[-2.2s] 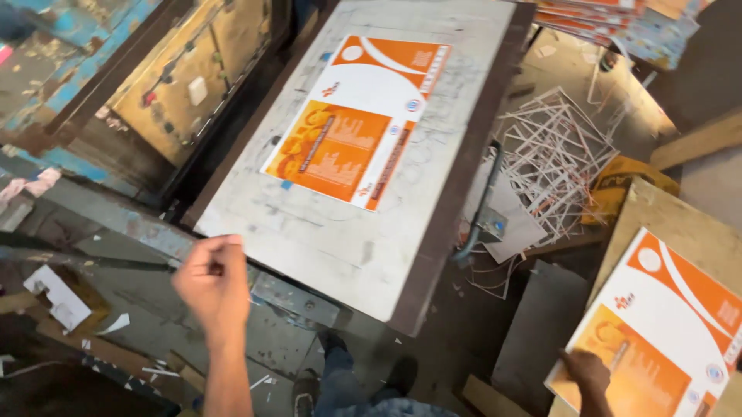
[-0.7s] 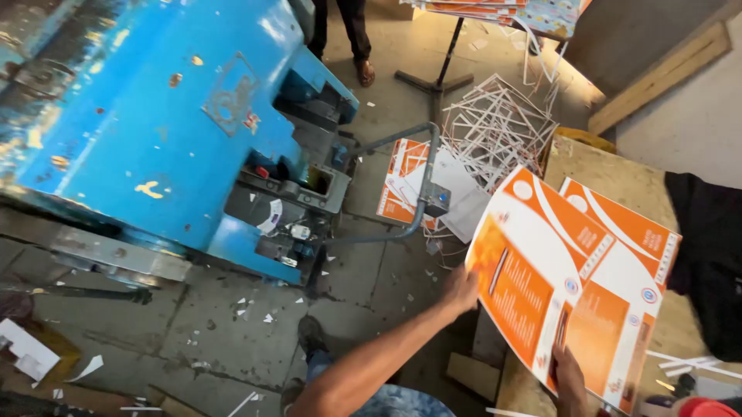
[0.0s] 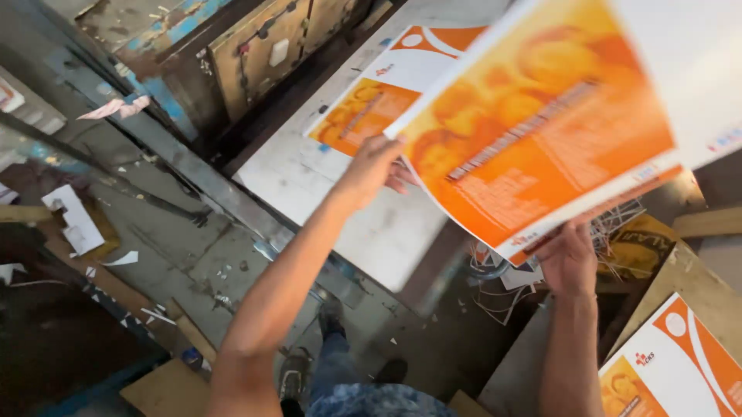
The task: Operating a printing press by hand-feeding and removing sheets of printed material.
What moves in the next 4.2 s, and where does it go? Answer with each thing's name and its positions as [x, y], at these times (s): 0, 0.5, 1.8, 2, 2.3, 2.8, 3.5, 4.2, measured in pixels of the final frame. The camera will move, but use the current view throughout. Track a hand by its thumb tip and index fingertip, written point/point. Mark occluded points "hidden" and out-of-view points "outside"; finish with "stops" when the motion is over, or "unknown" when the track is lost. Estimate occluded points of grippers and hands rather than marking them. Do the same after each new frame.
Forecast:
orange and white printed sheet: [568, 127] [447, 119] [394, 92] [394, 92] [394, 92] [394, 92] [394, 92] hidden
orange and white printed sheet: [678, 373] [678, 373] [675, 408] outside [640, 401] [625, 374] [558, 130] [446, 122]
left hand: [403, 138]/[414, 140] [362, 155]/[353, 158] [555, 374]/[544, 374] outside/[593, 408] outside [596, 369]/[590, 377] [412, 138]/[421, 137] [344, 155]/[339, 160]
right hand: [572, 227]/[564, 207] [479, 183]/[499, 174] [602, 396]/[595, 398] [636, 396]/[640, 402] [612, 415]/outside outside [581, 218]/[570, 201] [508, 204]/[513, 189]

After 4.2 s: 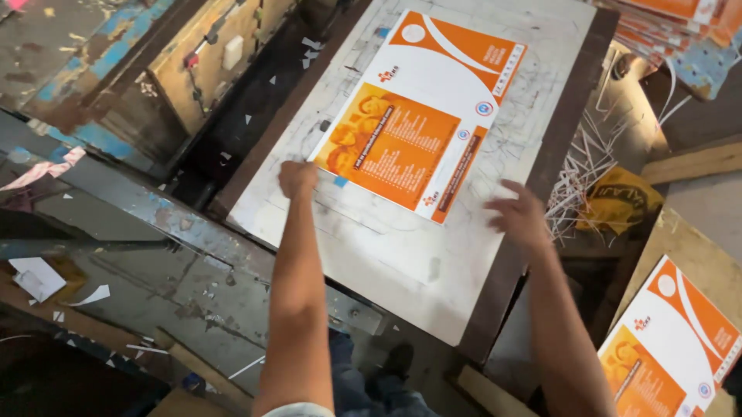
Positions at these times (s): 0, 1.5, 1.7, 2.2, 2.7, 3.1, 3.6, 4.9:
orange and white printed sheet: [420, 116] hidden hidden hidden [373, 88] [373, 88] hidden hidden
orange and white printed sheet: [670, 350] [633, 366] [623, 367] [680, 314] [573, 110] [411, 95] outside outside
orange and white printed sheet: hidden [663, 325] [663, 325] [663, 325] [663, 325] [663, 325] [663, 325] [627, 358]
left hand: [310, 167]/[305, 172] [601, 408]/[600, 403] [569, 388]/[572, 382] [660, 342]/[651, 343] [422, 135]/[429, 128] [323, 146]/[313, 149] [267, 167]/[267, 172] [567, 392]/[571, 389]
right hand: [498, 207]/[501, 188] [624, 385]/[617, 385] outside [639, 366]/[628, 343] [598, 213]/[589, 190] [460, 160]/[476, 145] [565, 240]/[568, 238] [632, 408]/[635, 409]

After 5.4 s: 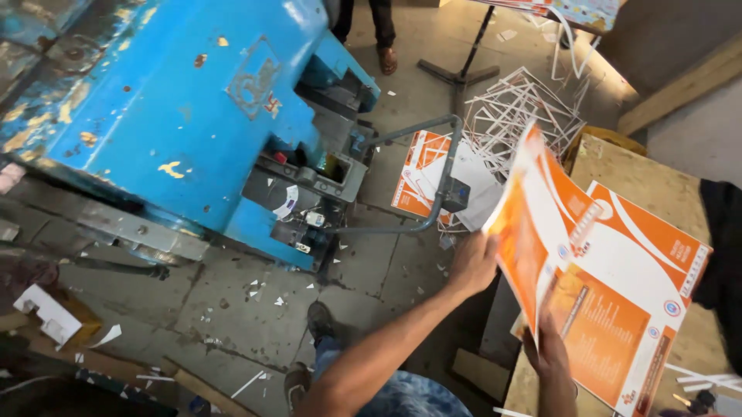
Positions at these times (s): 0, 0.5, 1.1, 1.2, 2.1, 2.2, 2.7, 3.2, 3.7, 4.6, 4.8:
orange and white printed sheet: [543, 226] [425, 69] [300, 67] [294, 66] [276, 83] stops
orange and white printed sheet: [626, 301] [626, 301] [626, 301] [626, 301] [603, 281] [604, 290] [610, 287] [556, 291] [554, 188] [282, 79] [277, 82]
left hand: [494, 242]/[490, 247] [306, 136]/[326, 126] [262, 133]/[256, 142] [261, 138]/[253, 146] [215, 219]/[218, 215] [294, 238]/[296, 235] [534, 335]/[532, 317] [493, 305]/[499, 308] [473, 230]/[485, 236] [261, 151]/[255, 157] [252, 155]/[244, 163]
right hand: [545, 317]/[538, 310] [460, 164]/[450, 142] [366, 124]/[379, 108] [364, 130]/[380, 116] [524, 308]/[530, 321] [530, 306]/[526, 309] [550, 281]/[560, 284] [579, 377]/[579, 382] [515, 251]/[494, 242] [364, 139]/[379, 124] [360, 150]/[371, 135]

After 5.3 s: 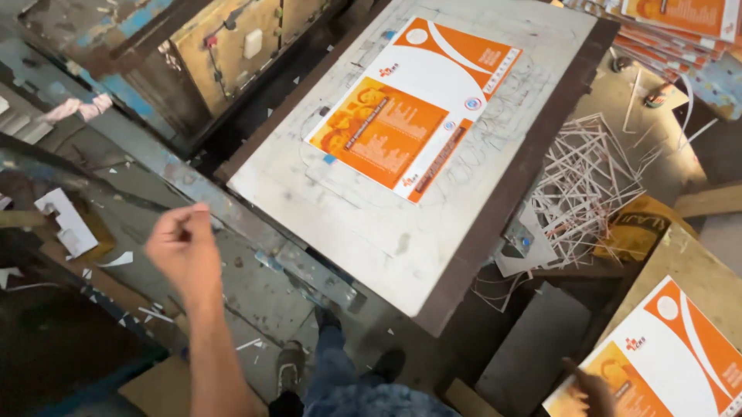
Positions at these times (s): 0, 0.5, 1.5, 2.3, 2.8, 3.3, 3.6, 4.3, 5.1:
orange and white printed sheet: [655, 365] [638, 377] [602, 346] [542, 124] [427, 104] [411, 106] stops
orange and white printed sheet: hidden hidden [669, 372] [669, 372] [669, 372] [669, 372] [654, 398] [715, 367] [639, 335]
left hand: [206, 205]/[209, 210] [461, 334]/[456, 335] [566, 358]/[565, 365] [387, 135]/[400, 140] [336, 148]/[330, 156] [260, 164]/[262, 165] [260, 228]/[259, 232] outside/[602, 410] [595, 347]/[591, 350]
right hand: [570, 363]/[585, 386] [570, 379]/[563, 377] outside [557, 223]/[547, 207] [459, 169]/[477, 157] [579, 294]/[591, 303] [561, 382]/[564, 393] [649, 372]/[652, 377] outside

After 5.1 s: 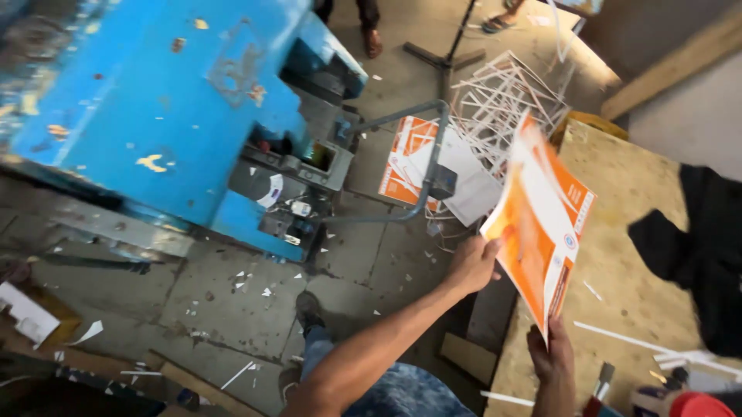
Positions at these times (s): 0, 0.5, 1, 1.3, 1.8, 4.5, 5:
orange and white printed sheet: [539, 222] [390, 50] [279, 58] [274, 62] [221, 59] [221, 59] hidden
left hand: [496, 242]/[498, 248] [278, 92]/[299, 95] [233, 123]/[234, 133] [233, 138]/[228, 146] [40, 224]/[51, 231] unknown
right hand: [548, 318]/[543, 316] [437, 149]/[425, 133] [347, 122]/[361, 106] [345, 134]/[361, 114] [467, 247]/[465, 258] [426, 204]/[422, 209] [427, 234]/[417, 236]

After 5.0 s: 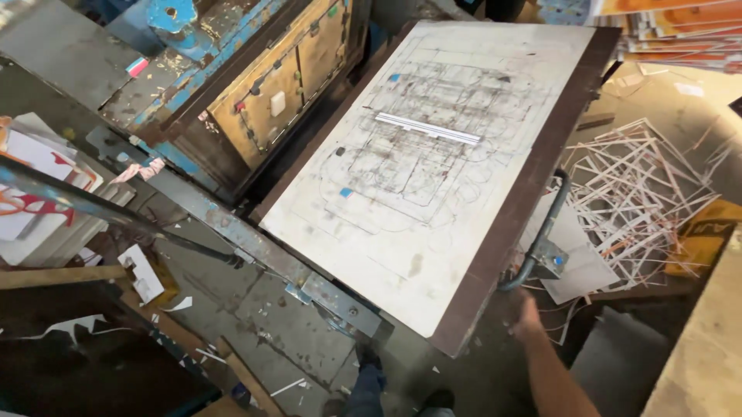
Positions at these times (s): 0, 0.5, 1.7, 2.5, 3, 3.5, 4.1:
right hand: [521, 288]/[508, 287] outside/[482, 412] [505, 278]/[504, 268] [445, 215]/[441, 205] [441, 214]/[446, 173] [440, 208]/[439, 174] [444, 212]/[439, 198]

